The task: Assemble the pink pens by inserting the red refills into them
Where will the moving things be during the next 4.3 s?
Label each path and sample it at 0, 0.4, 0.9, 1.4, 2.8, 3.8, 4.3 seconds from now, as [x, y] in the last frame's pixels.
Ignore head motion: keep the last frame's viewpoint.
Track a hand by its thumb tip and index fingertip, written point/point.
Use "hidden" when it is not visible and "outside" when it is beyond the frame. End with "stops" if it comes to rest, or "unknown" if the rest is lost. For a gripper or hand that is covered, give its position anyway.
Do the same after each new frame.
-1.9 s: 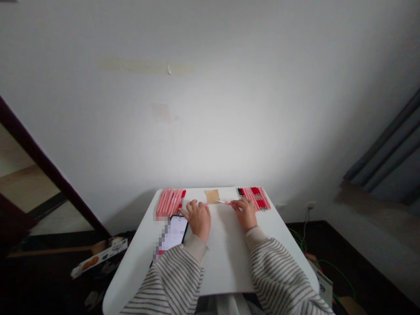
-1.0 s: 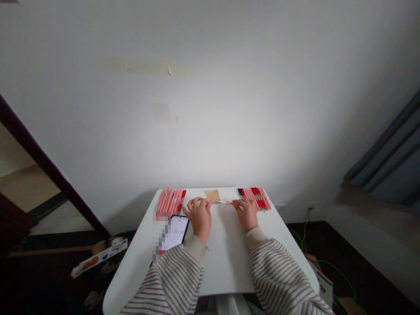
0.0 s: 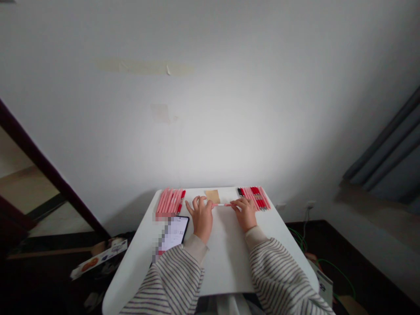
right hand: [233, 203]/[231, 203] [230, 205]/[228, 204] [228, 206]/[226, 205] [228, 207]/[225, 206] stops

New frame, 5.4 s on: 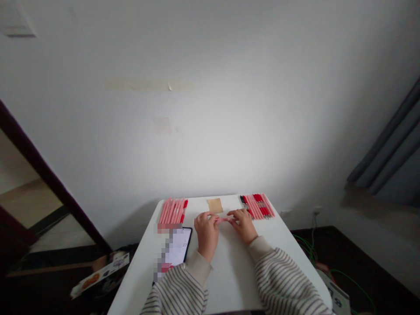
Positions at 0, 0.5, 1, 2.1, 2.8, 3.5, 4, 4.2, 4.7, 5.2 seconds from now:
pink pen: [224, 220] [224, 220] [224, 219] [223, 218] [224, 216] [229, 217] [236, 221] stops
left hand: [218, 220]/[219, 219] [218, 220]/[219, 220] [218, 219]/[219, 218] [218, 220]/[220, 218] [214, 219]/[216, 216] [224, 224]/[224, 220] [225, 228]/[223, 223] stops
right hand: [227, 218]/[228, 216] [228, 219]/[227, 220] [228, 218]/[229, 217] [230, 216]/[229, 217] [231, 215]/[233, 214] [240, 209]/[238, 210] [258, 204]/[247, 213] [256, 206]/[250, 216] stops

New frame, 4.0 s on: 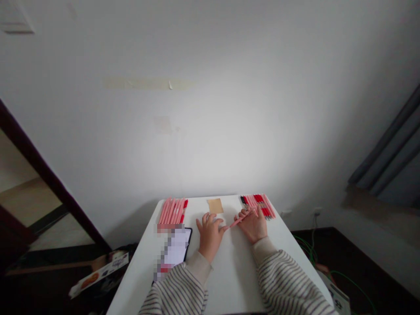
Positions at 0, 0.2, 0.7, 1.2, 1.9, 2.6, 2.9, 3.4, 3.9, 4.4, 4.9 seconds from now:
pink pen: [236, 221] [240, 220] [240, 220] [238, 222] [237, 223] [240, 218] [237, 208] [238, 211] [238, 214] [238, 216] [235, 217]
small brown paper square: [215, 206] [215, 206] [215, 206] [215, 206] [215, 206] [215, 206] [215, 206] [220, 211] [222, 216] stops
left hand: [225, 228]/[224, 223] [225, 229]/[224, 222] [225, 230]/[224, 221] [225, 230]/[224, 222] [225, 229]/[224, 222] [222, 226]/[218, 216] [223, 226]/[218, 216] [222, 225]/[221, 221] [221, 225]/[222, 225] [221, 225]/[221, 222] [221, 226]/[221, 219]
right hand: [259, 204]/[247, 213] [257, 206]/[250, 216] [258, 206]/[250, 216] [256, 205]/[251, 213] [255, 207]/[252, 212] [252, 205]/[246, 205] [251, 205]/[247, 204] [237, 211]/[240, 210] [232, 215]/[231, 214] [231, 217]/[230, 214] [228, 221]/[229, 223]

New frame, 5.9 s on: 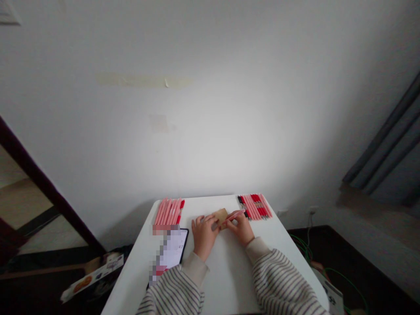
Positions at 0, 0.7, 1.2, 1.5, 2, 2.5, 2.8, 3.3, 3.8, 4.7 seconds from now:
pink pen: [234, 217] [234, 216] [236, 214] [241, 209] [244, 213] [243, 217] [243, 217] [241, 213] [240, 215] [233, 209]
small brown paper square: [220, 218] [221, 218] [222, 219] [222, 219] [222, 219] [222, 218] [222, 218] [218, 214] [210, 204] [209, 203]
left hand: [218, 227]/[218, 220] [218, 227]/[219, 220] [218, 227]/[219, 220] [218, 227]/[218, 220] [218, 227]/[219, 220] [218, 227]/[218, 219] [218, 227]/[218, 219] [215, 221]/[215, 214] [206, 212]/[208, 205] [219, 211]/[219, 210]
right hand: [226, 221]/[227, 223] [228, 220]/[229, 223] [229, 216]/[227, 218] [234, 211]/[231, 215] [249, 204]/[240, 205] [259, 205]/[248, 218] [258, 204]/[245, 215] [243, 208]/[240, 203] [240, 211]/[239, 205] [235, 212]/[234, 208]

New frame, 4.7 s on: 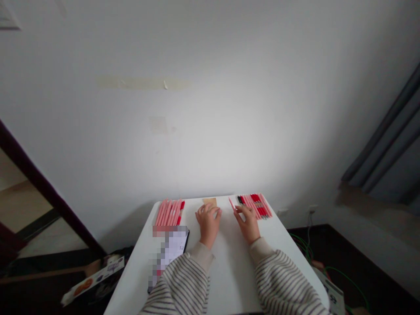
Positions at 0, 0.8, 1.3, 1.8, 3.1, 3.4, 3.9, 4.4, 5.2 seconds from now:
pink pen: [234, 208] [227, 216] [229, 213] [234, 210] [240, 204] stops
left hand: [219, 211]/[220, 209] [218, 209]/[219, 211] [217, 205]/[218, 206] [224, 198]/[224, 200] [237, 207]/[235, 203] [237, 207]/[235, 204] [237, 207]/[235, 203] [230, 208]/[231, 203] [214, 219]/[212, 212]
right hand: [235, 212]/[234, 207] [229, 218]/[226, 215] [238, 219]/[235, 217] [241, 221]/[237, 216] [243, 215]/[242, 214] [244, 215]/[243, 214] [243, 214]/[243, 213] [244, 213]/[243, 212] [227, 218]/[220, 213]

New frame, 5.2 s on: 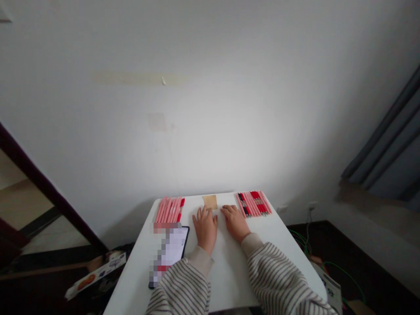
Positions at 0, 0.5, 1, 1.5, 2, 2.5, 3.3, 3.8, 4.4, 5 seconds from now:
red pen refill: [181, 207] [181, 207] [181, 207] [181, 207] [185, 205] [187, 203] [222, 212] stops
left hand: [214, 216]/[212, 209] [214, 217]/[212, 210] [204, 214]/[203, 212] [179, 212]/[181, 213] [181, 210]/[180, 212] [184, 209]/[183, 208] [214, 217]/[215, 217] [215, 216]/[218, 214] [213, 216]/[214, 213] [212, 213]/[213, 214]
right hand: [227, 215]/[219, 210] [227, 217]/[219, 211] [227, 217]/[219, 212] [228, 217]/[219, 212] [228, 217]/[220, 212] [228, 217]/[220, 212] [231, 213]/[226, 203] [228, 214]/[224, 214] [232, 210]/[228, 211] [231, 211]/[227, 211]

